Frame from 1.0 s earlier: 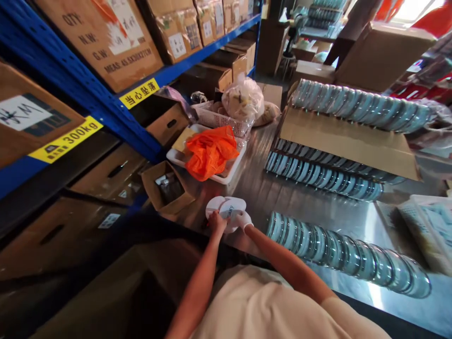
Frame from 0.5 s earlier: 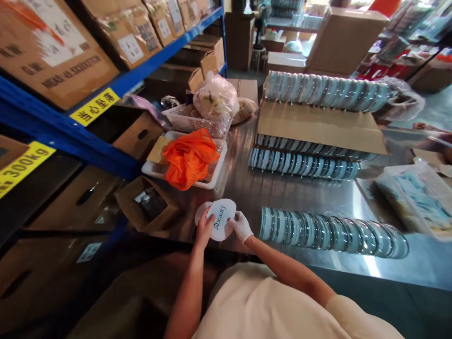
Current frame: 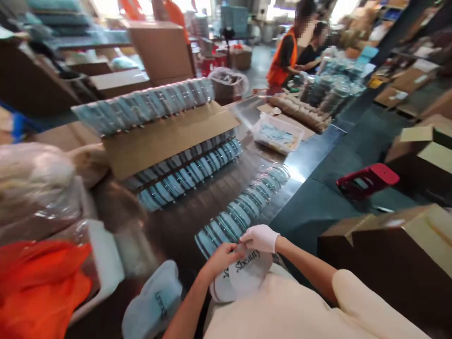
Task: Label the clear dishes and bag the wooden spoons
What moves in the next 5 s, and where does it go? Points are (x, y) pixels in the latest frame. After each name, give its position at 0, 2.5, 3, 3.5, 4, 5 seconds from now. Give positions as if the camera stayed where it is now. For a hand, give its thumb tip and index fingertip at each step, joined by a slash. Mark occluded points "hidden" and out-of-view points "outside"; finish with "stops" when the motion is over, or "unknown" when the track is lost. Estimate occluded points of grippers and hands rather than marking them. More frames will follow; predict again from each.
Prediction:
stack of white oval Sbeauty labels: (242, 271) (286, 202) (279, 203) (266, 198) (266, 196) (252, 208)
oval Sbeauty label: hidden hidden (287, 170) (276, 179) hidden hidden
left hand: (243, 254)/(241, 258) (288, 189)/(283, 196) (278, 191)/(273, 194) (264, 188)/(259, 190) (266, 186)/(262, 192) (251, 200)/(247, 200)
right hand: (251, 245)/(246, 244) (290, 189)/(285, 190) (296, 168)/(293, 170) (279, 177)/(276, 182) (276, 180)/(274, 182) (286, 178)/(285, 182)

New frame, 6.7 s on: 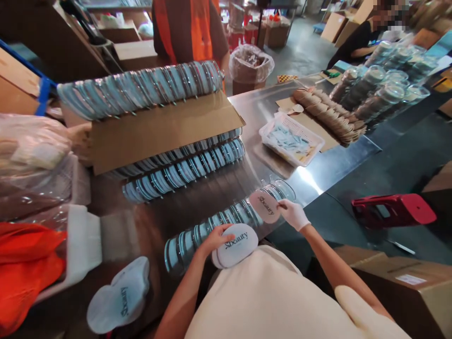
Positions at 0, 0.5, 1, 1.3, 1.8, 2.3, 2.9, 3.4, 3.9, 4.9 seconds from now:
stack of white oval Sbeauty labels: (236, 245) (224, 232) (225, 233) (225, 232) (228, 249) (213, 243) (215, 238) (215, 238) (216, 239) (202, 245)
oval Sbeauty label: hidden hidden hidden hidden (237, 238) (257, 211) hidden hidden hidden hidden
left hand: (236, 236)/(237, 228) (224, 224)/(223, 215) (225, 225)/(224, 217) (225, 225)/(224, 218) (232, 230)/(228, 235) (213, 234)/(215, 228) (213, 231)/(215, 225) (214, 232)/(215, 226) (216, 231)/(215, 226) (202, 235)/(204, 229)
right hand: (275, 208)/(272, 207) (262, 207)/(261, 208) unknown

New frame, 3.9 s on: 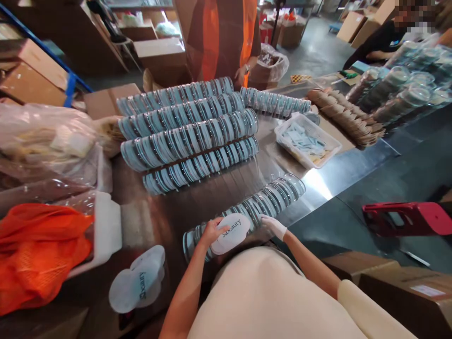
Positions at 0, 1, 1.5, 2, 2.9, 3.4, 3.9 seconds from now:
stack of white oval Sbeauty labels: (230, 234) (217, 239) (216, 239) (216, 252) (203, 244) (206, 244) (207, 245)
left hand: (230, 226)/(229, 222) (217, 229)/(218, 224) (217, 229)/(219, 224) (222, 236)/(221, 238) (205, 234)/(207, 227) (207, 233)/(209, 226) (208, 234)/(208, 229)
right hand: (261, 218)/(256, 219) (262, 218)/(261, 219) (250, 224)/(246, 225) (233, 232)/(232, 228) (251, 223)/(250, 224) (238, 224)/(238, 226) (234, 234)/(237, 238)

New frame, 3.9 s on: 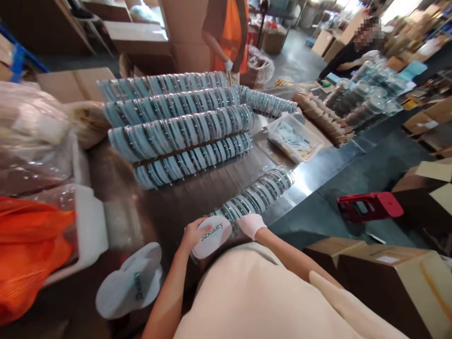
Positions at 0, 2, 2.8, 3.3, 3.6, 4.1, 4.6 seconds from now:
stack of white oval Sbeauty labels: (211, 236) (197, 262) (185, 267) (185, 269) (184, 267) (178, 284) (170, 283)
oval Sbeauty label: hidden hidden (221, 240) (209, 236) hidden hidden hidden
oval Sbeauty label: hidden hidden hidden hidden hidden (202, 265) (204, 249)
left hand: (212, 226)/(210, 222) (204, 248)/(204, 247) (185, 259)/(192, 250) (187, 262)/(194, 252) (187, 261)/(193, 250) (193, 262)/(192, 265) (182, 261)/(187, 236)
right hand: (237, 223)/(239, 228) (215, 240)/(217, 231) (231, 237)/(229, 239) (214, 231)/(214, 233) (214, 235)/(213, 241) (210, 247)/(213, 250) (209, 241)/(211, 244)

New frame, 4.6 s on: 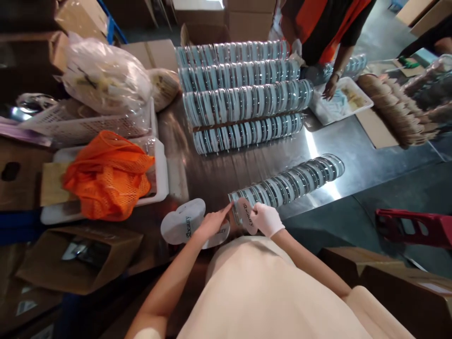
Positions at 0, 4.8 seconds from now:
left hand: (225, 220)/(231, 202) (392, 192)/(385, 175)
right hand: (252, 210)/(252, 213) outside/(451, 187)

